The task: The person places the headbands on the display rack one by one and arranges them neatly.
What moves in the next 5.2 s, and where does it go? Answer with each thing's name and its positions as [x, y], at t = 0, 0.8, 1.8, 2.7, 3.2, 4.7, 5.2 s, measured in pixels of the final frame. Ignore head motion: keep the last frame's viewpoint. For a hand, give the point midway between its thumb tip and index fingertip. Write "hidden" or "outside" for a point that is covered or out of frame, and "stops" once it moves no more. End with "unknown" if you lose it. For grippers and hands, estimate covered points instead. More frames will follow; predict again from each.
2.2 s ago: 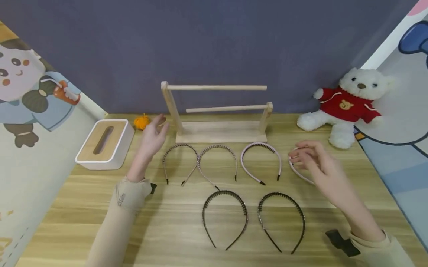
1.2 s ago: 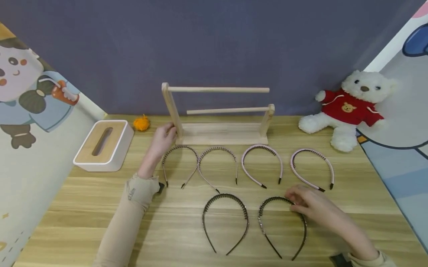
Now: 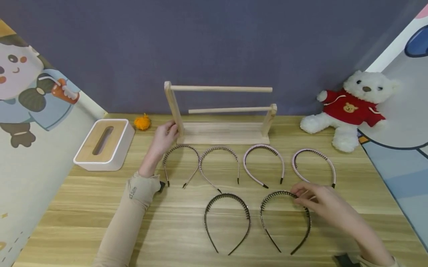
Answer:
black headband with silver rhinestones: [285, 193] [292, 179] [301, 139] [302, 119] [303, 104] [275, 79] [253, 77]
right hand: [296, 200] [308, 189] [314, 157] [312, 134] [310, 116] [279, 86] [257, 84]

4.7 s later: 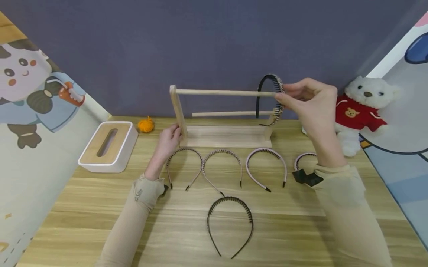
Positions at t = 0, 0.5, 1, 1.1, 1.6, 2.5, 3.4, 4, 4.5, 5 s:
black headband with silver rhinestones: [278, 83] [257, 81] [235, 80] [231, 79] [216, 79] [192, 84] [184, 87] [184, 94] [182, 99] [182, 99]
right hand: [282, 90] [261, 87] [236, 87] [232, 87] [217, 87] [192, 90] [183, 94] [185, 91] [197, 95] [212, 130]

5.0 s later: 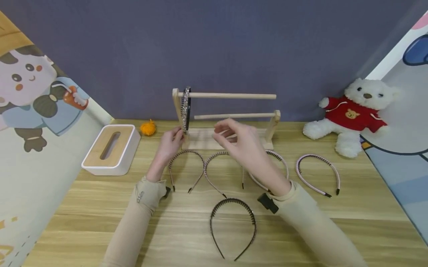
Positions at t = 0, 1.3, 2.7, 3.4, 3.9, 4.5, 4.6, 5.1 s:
black headband with pink rhinestones: [233, 200] [233, 200] [236, 201] [237, 201] [239, 199] [242, 192] [243, 190] [250, 177]
right hand: [214, 132] [246, 203] [248, 211] [250, 211] [252, 209] [256, 202] [257, 200] [266, 188]

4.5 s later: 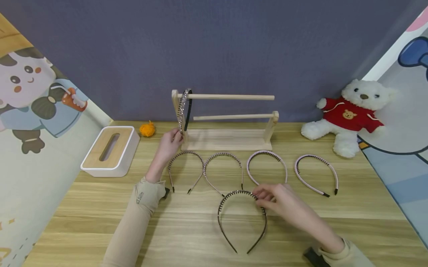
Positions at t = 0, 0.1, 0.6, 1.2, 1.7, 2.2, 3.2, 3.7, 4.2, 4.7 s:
black headband with pink rhinestones: [241, 192] [242, 191] [249, 177] [266, 151] [276, 135] [283, 123] [292, 99] [286, 94] [280, 92] [271, 91]
right hand: [255, 202] [256, 200] [265, 188] [279, 165] [285, 150] [289, 137] [295, 113] [289, 107] [283, 104] [274, 102]

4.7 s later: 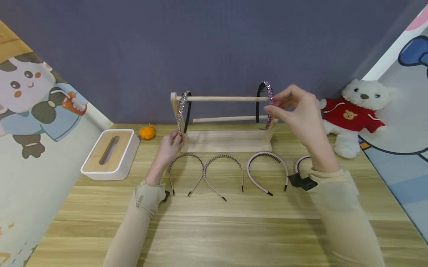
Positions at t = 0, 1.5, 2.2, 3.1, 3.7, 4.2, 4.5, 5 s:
black headband with pink rhinestones: [270, 92] [237, 91] [223, 89] [208, 96] [206, 100] [207, 101] [207, 102] [208, 105]
right hand: [273, 104] [238, 104] [226, 102] [209, 107] [207, 108] [208, 107] [210, 108] [225, 112]

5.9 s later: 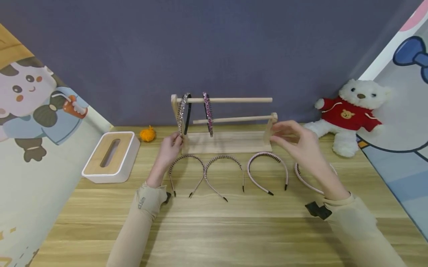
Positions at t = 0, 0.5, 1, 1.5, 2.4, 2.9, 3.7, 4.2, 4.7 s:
pale pink headband: [298, 171] [298, 171] [298, 171] [298, 171] [298, 171] [314, 156] [313, 155] [314, 155] [317, 151]
right hand: [275, 133] [290, 138] [308, 142] [322, 148] [334, 159] [331, 162] [334, 165] [337, 165] [338, 161]

